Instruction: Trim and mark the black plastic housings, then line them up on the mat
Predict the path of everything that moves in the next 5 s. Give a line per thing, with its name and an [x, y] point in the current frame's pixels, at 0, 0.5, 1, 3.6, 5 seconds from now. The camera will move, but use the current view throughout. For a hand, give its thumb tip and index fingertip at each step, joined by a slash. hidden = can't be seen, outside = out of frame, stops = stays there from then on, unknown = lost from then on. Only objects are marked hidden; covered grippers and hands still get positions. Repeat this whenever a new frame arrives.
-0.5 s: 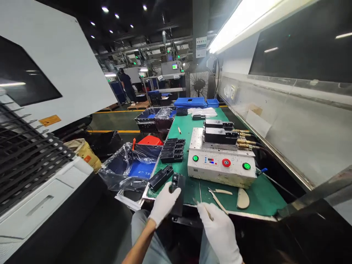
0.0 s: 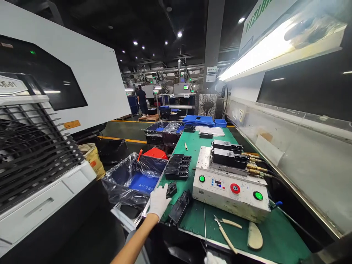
black plastic housing: [169, 191] [157, 201] [129, 224] outside outside
white-handled trimming knife: [189, 251] [171, 261] [174, 263] [164, 248] [183, 223]

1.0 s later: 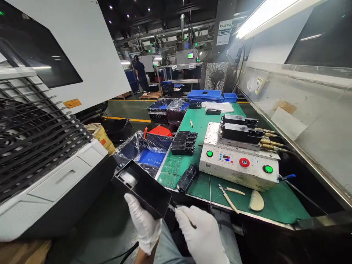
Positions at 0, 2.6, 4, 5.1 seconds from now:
black plastic housing: [143, 189] [166, 219] [178, 222] [184, 207]
white-handled trimming knife: [182, 215] [175, 205] [191, 190] hidden
left hand: [127, 193]/[144, 179] [157, 210]/[158, 200] [167, 194]/[170, 205] [175, 186]/[177, 198]
right hand: [181, 207]/[181, 221] [172, 199]/[171, 218] [182, 181]/[191, 200] [180, 217]/[189, 229]

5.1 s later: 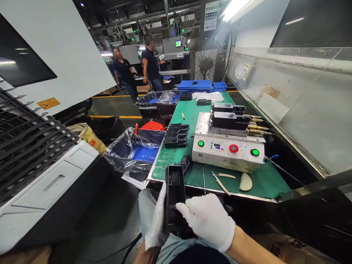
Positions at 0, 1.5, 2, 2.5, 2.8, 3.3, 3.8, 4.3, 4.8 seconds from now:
black plastic housing: [185, 164] [185, 164] [187, 165] [184, 190] [191, 204] [191, 210] [197, 213] stops
black plastic housing: [175, 197] [163, 158] [165, 164] stops
white-handled trimming knife: hidden [256, 183] [248, 179] [257, 184] stops
blue marker pen: [272, 158] [272, 158] [272, 158] [269, 163] hidden [236, 178] [224, 176] [221, 188] [228, 194]
left hand: [172, 178]/[175, 189] [160, 161]/[159, 162] [176, 169]/[174, 163] [178, 184]/[176, 180] [189, 214]/[184, 191] [191, 225]/[188, 195] [193, 232]/[193, 196] [198, 226]/[194, 193] [200, 222]/[194, 193]
right hand: [180, 206]/[188, 214] [251, 190]/[251, 181] [244, 173]/[243, 170] unknown

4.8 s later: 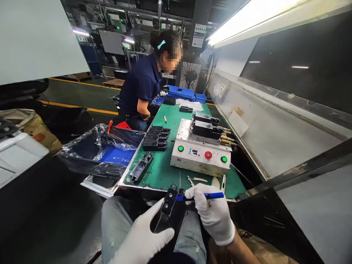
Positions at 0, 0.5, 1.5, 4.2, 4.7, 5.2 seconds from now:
black plastic housing: [171, 216] [170, 215] [156, 180] hidden hidden [140, 144]
blue marker pen: [200, 197] [188, 202] [176, 238] [181, 169] [184, 166] [206, 197]
left hand: [170, 227]/[168, 197] [172, 224]/[168, 195] [160, 174]/[154, 166] unknown
right hand: [189, 191]/[184, 199] [179, 199]/[177, 200] [172, 231]/[162, 222] [173, 165]/[169, 170] [181, 164]/[177, 167] [200, 195]/[194, 197]

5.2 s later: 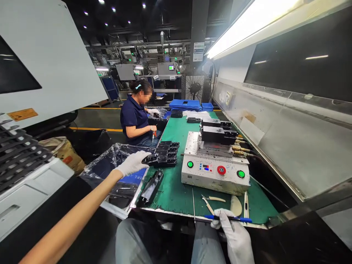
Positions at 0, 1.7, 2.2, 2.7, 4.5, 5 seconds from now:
black plastic housing: [151, 159] [167, 161] [164, 158] stops
black plastic housing: [151, 188] [151, 188] [156, 185] [152, 201] [128, 218] [126, 256]
blue marker pen: [229, 219] hidden [190, 242] [189, 256] outside [182, 190]
row of black plastic housings: [167, 153] [170, 146] stops
left hand: [150, 168]/[152, 156] [165, 164]/[169, 158] [162, 185]/[158, 180] [162, 190]/[157, 182] [142, 201]/[147, 190] [144, 232]/[157, 233]

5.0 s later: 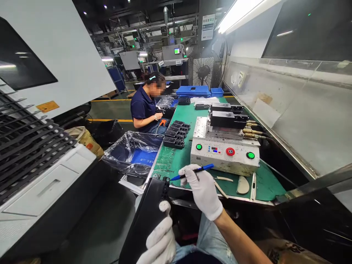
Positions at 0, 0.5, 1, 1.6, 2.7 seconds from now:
black plastic housing: [146, 219] hidden hidden [180, 217] [190, 215]
blue marker pen: [191, 172] [190, 171] [208, 171] [214, 175] [212, 193]
right hand: [185, 168]/[179, 176] [184, 166]/[177, 174] [200, 168]/[193, 173] [203, 173]/[198, 178] [200, 192]/[195, 197]

